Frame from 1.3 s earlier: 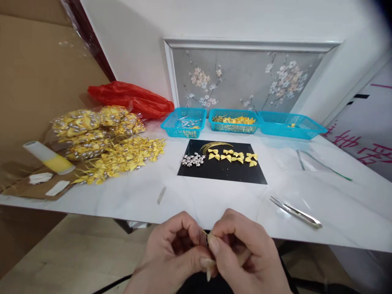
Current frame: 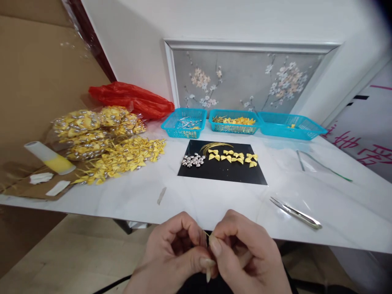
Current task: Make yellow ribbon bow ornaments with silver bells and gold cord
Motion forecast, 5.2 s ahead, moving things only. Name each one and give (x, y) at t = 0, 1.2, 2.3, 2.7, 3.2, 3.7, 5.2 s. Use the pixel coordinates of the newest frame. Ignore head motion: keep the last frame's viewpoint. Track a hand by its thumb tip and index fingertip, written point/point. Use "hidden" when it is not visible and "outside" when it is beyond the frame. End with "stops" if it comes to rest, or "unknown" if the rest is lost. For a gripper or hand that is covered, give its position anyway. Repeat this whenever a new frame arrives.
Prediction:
long gold thread: (207, 234) (204, 233) (204, 240) (202, 232) (200, 222) (222, 242) (251, 184)
thin sewing needle: hidden hidden hidden hidden hidden (236, 186) (348, 73)
left hand: (211, 260)/(199, 252) (220, 251)/(198, 251) (191, 227)/(205, 231) (205, 220)/(200, 237) (203, 212)/(199, 224) (201, 210)/(205, 224) (206, 242)/(209, 234)
right hand: (214, 239)/(216, 258) (200, 237)/(208, 253) (203, 227)/(206, 246) (199, 231)/(205, 247) (214, 223)/(201, 233) (244, 182)/(238, 183) (317, 65)/(317, 97)

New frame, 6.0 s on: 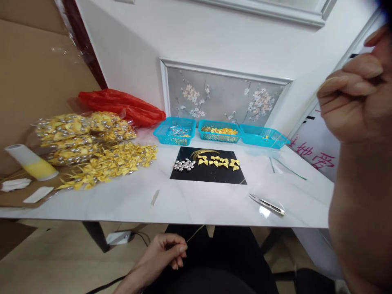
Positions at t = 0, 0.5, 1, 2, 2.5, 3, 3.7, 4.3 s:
long gold thread: (196, 233) (278, 131) (257, 143) (253, 141) (259, 132) (264, 136) (222, 211) (213, 216)
thin sewing needle: (323, 62) (378, 5) outside outside outside outside (263, 137) (214, 215)
left hand: (192, 243)/(187, 253) (204, 204)/(207, 199) (209, 162)/(235, 176) (226, 185)/(219, 197) (222, 196)/(214, 205) (221, 198)/(212, 207) (210, 211)/(206, 230) (219, 227)/(213, 217)

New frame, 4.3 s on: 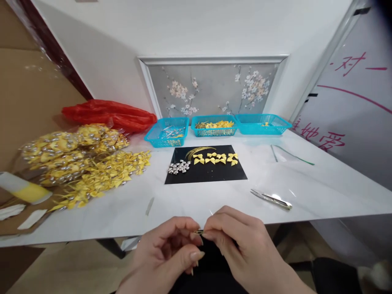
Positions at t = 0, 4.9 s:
left hand: (207, 247)/(201, 232) (165, 216)/(170, 226)

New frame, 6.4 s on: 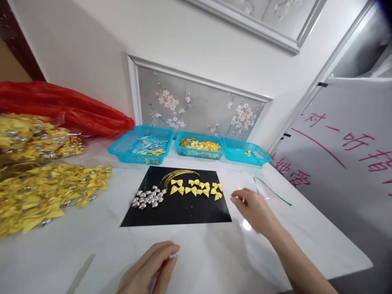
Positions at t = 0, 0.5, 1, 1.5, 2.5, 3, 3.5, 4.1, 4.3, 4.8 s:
yellow ribbon bow: (216, 194) (216, 196) (209, 223) (191, 271) outside outside outside outside outside outside
right hand: (233, 196)/(232, 199) (218, 196)/(220, 193) (219, 218)/(217, 226) (202, 272)/(202, 271) outside outside outside outside outside outside

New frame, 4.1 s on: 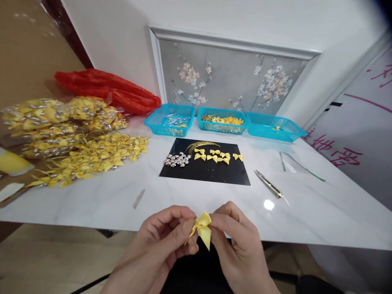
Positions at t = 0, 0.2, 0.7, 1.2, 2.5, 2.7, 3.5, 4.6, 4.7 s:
yellow ribbon bow: (201, 227) (200, 229) (198, 233) (200, 235) (188, 198) (203, 204) (208, 199) stops
long gold thread: hidden hidden hidden hidden hidden (218, 217) (230, 215) hidden hidden
left hand: (198, 220)/(197, 220) (200, 222)/(197, 224) (200, 223)/(197, 230) (200, 226)/(200, 230) (183, 193)/(186, 194) (197, 200)/(204, 201) (189, 165)/(189, 159) (208, 208)/(201, 199) (209, 210)/(203, 201)

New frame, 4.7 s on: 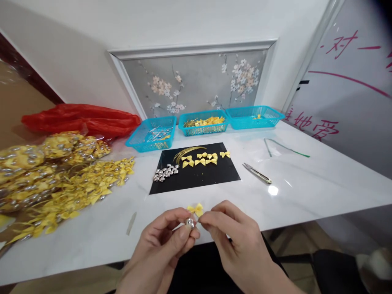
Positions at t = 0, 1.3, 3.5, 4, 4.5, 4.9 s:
yellow ribbon bow: (195, 210) (195, 210) (191, 202) (179, 204) (192, 223) (194, 225)
silver bell: (190, 222) (196, 222) (196, 209) (178, 214) (197, 248) hidden
long gold thread: hidden hidden (286, 221) (268, 245) (216, 251) (200, 239)
left hand: (191, 224)/(188, 214) (197, 226)/(201, 220) (185, 205)/(188, 208) (176, 211)/(177, 209) (188, 228)/(187, 213) (191, 229)/(188, 223)

